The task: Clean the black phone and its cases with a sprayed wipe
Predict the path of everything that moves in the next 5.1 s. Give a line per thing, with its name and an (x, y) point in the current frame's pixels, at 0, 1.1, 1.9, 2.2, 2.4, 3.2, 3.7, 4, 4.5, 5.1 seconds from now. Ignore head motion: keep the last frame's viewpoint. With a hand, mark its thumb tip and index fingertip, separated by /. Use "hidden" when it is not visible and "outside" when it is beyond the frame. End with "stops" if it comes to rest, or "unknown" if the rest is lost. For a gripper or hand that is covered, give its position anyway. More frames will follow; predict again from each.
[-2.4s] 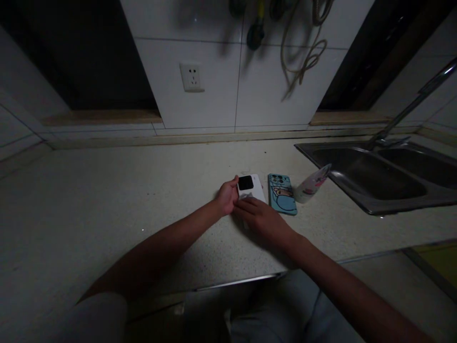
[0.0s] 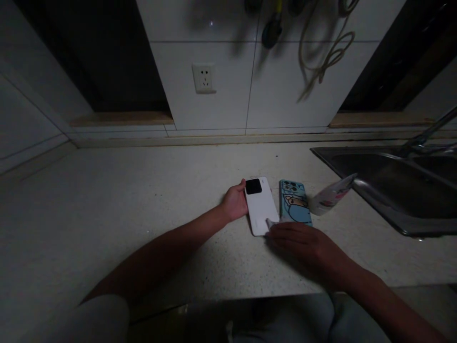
white-backed phone with black screen: (261, 205) hidden (255, 204) stops
blue cartoon phone case: (295, 203) (295, 203) (295, 203) (295, 203) (295, 203) (295, 203) (295, 203) (295, 203) (295, 203) (311, 190)
small white wipe: (271, 225) (248, 196) (258, 179) (257, 180) (250, 188) (260, 192) (277, 180) (272, 180) (268, 181) (274, 183)
right hand: (284, 246)/(266, 243) (250, 185)/(240, 181) (267, 173)/(263, 178) (267, 174)/(261, 175) (258, 183)/(252, 181) (268, 187)/(263, 186) (283, 177)/(273, 177) (277, 181)/(268, 175) (271, 186)/(262, 187) (277, 197)/(275, 191)

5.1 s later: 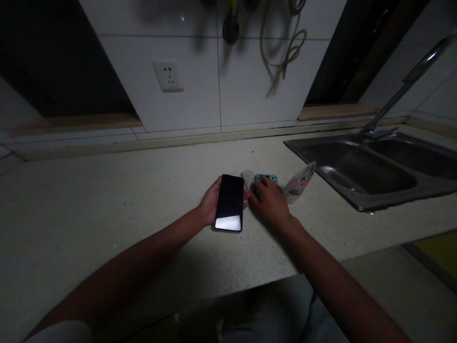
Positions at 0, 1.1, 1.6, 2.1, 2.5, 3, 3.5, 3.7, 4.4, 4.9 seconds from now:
blue cartoon phone case: (266, 183) (269, 182) (248, 193) (254, 192) (256, 190) (260, 182) (267, 178) (272, 178) (264, 208) (252, 180)
small white wipe: (248, 178) (265, 195) (249, 200) (250, 198) (248, 198) (253, 197) (257, 194) (260, 193) (256, 210) hidden
left hand: (223, 177)/(242, 183) (222, 177)/(244, 183) (212, 173)/(235, 177) (211, 174)/(233, 179) (212, 173)/(236, 181) stops
right hand: (252, 191)/(251, 186) (279, 194)/(268, 174) (252, 194)/(254, 180) (261, 194)/(265, 181) (260, 188)/(269, 179) (268, 188)/(272, 180) (271, 188)/(280, 180) (275, 179)/(285, 171) (260, 186)/(263, 185) (263, 184)/(263, 184)

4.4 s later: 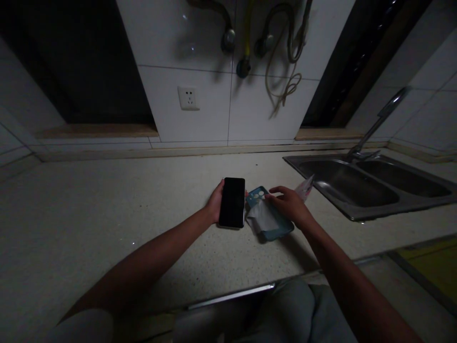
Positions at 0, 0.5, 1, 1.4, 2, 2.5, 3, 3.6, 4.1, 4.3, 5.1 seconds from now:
blue cartoon phone case: (269, 213) (260, 187) (261, 198) (244, 197) (247, 197) (239, 202) (239, 201) (238, 198) hidden hidden hidden
small white wipe: (261, 216) hidden hidden hidden hidden hidden hidden (266, 203) stops
left hand: (226, 180)/(245, 189) (226, 180)/(243, 187) (220, 179)/(239, 183) (219, 179)/(240, 183) (222, 181)/(237, 182) (226, 181)/(235, 182) (225, 180)/(238, 183) (226, 185)/(234, 182) stops
right hand: (266, 194)/(268, 193) (270, 191)/(269, 191) (267, 190)/(266, 189) (244, 187)/(244, 188) (236, 206)/(239, 186) (238, 202)/(240, 186) (241, 198)/(242, 186) (236, 205)/(243, 185) (234, 219)/(241, 182) stops

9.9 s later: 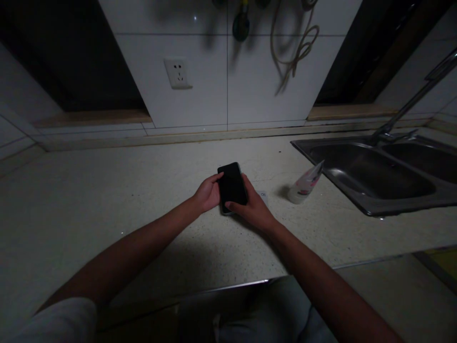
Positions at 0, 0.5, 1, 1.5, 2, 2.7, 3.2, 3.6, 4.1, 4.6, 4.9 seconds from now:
left hand: (224, 175)/(234, 173) (225, 175)/(234, 172) (225, 175)/(234, 173) (224, 175)/(234, 173) (224, 175)/(234, 173) (225, 175)/(234, 173) (225, 175)/(234, 172) (225, 175)/(234, 172) (225, 175)/(234, 172) (223, 171)/(227, 170) (223, 171)/(225, 170)

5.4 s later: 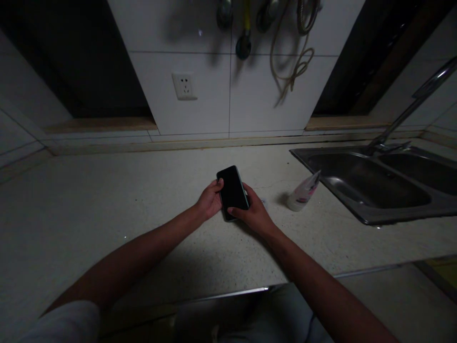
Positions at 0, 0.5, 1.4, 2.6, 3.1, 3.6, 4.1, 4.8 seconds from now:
white-backed phone with black screen: (233, 192) (230, 189) (234, 194) (226, 199) (228, 203) (228, 204) (227, 204) (224, 204)
blue cartoon phone case: (233, 193) (231, 190) (234, 195) (226, 200) (228, 204) (228, 205) (227, 205) (224, 205)
small white wipe: (263, 203) (263, 203) (263, 203) (263, 203) (247, 200) (247, 204) (251, 209) (260, 205)
left hand: (226, 179)/(227, 178) (219, 179)/(222, 177) (225, 176)/(230, 180) (237, 192)/(224, 174) (240, 201)/(229, 178) (240, 202)/(231, 179) (238, 201)/(227, 179) (205, 189)/(210, 187)
right hand: (229, 210)/(237, 182) (228, 207)/(232, 187) (238, 196)/(240, 195) (238, 196)/(243, 192) (253, 204)/(244, 191) (253, 204)/(246, 196) (261, 205)/(252, 201) (260, 218)/(247, 217)

